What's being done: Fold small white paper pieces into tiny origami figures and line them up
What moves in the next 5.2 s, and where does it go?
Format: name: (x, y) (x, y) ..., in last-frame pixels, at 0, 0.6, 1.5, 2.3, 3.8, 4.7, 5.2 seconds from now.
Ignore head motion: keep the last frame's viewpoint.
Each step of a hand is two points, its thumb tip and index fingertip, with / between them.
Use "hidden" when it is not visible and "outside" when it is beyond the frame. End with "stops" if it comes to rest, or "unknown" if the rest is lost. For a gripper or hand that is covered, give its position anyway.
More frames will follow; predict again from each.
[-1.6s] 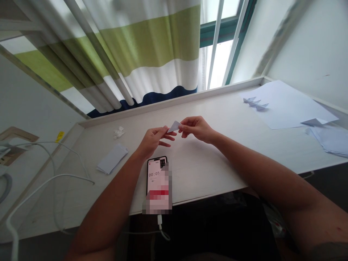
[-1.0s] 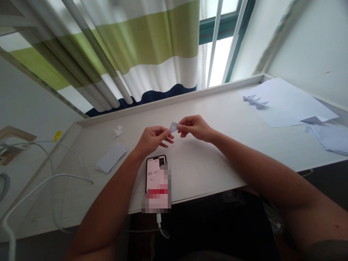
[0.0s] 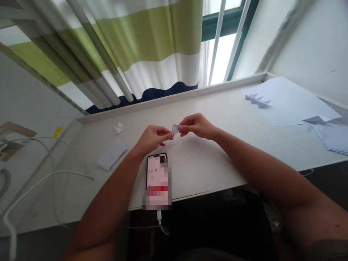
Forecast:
small folded white paper: (176, 129) (174, 128) (173, 125) (177, 120) (173, 121) (175, 124) (174, 129)
left hand: (177, 134)/(174, 136) (178, 130)/(176, 135) (179, 129)/(173, 119) (177, 131)/(172, 119) (170, 122)/(170, 122) (171, 128)/(171, 132) (173, 133)/(172, 135)
right hand: (177, 129)/(179, 129) (176, 129)/(178, 131) (176, 129)/(174, 127) (179, 116)/(182, 122) (176, 122)/(174, 124) (177, 124)/(175, 126) (175, 127)/(174, 129)

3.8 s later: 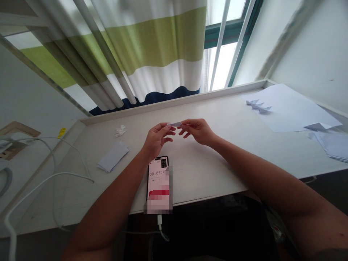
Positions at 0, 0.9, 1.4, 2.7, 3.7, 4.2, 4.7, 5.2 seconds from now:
small folded white paper: (176, 125) (177, 128) (176, 133) (181, 129) (181, 129) (177, 125) (177, 130) (179, 128)
left hand: (172, 126)/(172, 126) (174, 132)/(174, 136) (175, 137)/(175, 139) (179, 132)/(177, 132) (179, 133)/(176, 136) (176, 129)/(174, 131) (182, 133)/(177, 128) (179, 132)/(177, 129)
right hand: (179, 126)/(176, 128) (179, 127)/(177, 129) (178, 131)/(177, 133) (176, 133)/(179, 135) (176, 135)/(179, 136) (179, 122)/(179, 131) (176, 131)/(178, 134) (177, 132)/(178, 134)

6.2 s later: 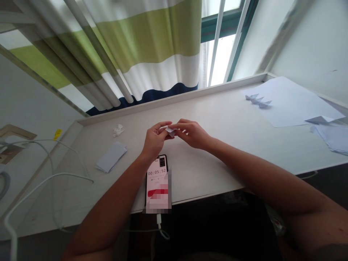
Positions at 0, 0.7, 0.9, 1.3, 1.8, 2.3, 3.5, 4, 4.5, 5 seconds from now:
small folded white paper: (171, 131) (177, 131) (174, 129) (176, 126) (175, 127) (170, 130) (173, 130) (176, 133) (177, 130) (173, 129)
left hand: (172, 129)/(173, 123) (180, 132)/(169, 118) (180, 131)/(173, 126) (174, 133)/(175, 123) (173, 132)/(173, 125) (169, 130)/(166, 129) (182, 132)/(178, 131) (183, 134)/(180, 135) (183, 133)/(180, 137) (175, 125)/(176, 129)
right hand: (174, 131)/(167, 130) (172, 129)/(174, 129) (172, 130)/(174, 129) (175, 126)/(174, 120) (175, 125)/(174, 123) (171, 136)/(169, 125) (172, 129)/(175, 130) (174, 131)/(176, 132) (174, 127)/(181, 134) (173, 134)/(171, 126)

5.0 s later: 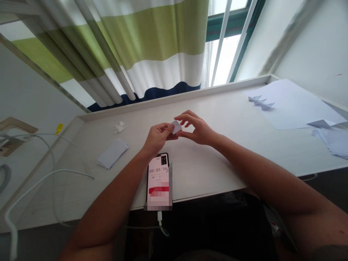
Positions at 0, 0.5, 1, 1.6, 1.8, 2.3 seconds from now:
left hand: (178, 124)/(179, 128) (178, 123)/(179, 127) (182, 126)/(183, 127) (182, 129)/(176, 125) (182, 129)/(178, 128) (180, 127)/(175, 127)
right hand: (176, 133)/(174, 125) (177, 132)/(176, 132) (178, 125)/(181, 129) (176, 123)/(181, 126) (178, 122)/(181, 126) (176, 126)/(180, 126)

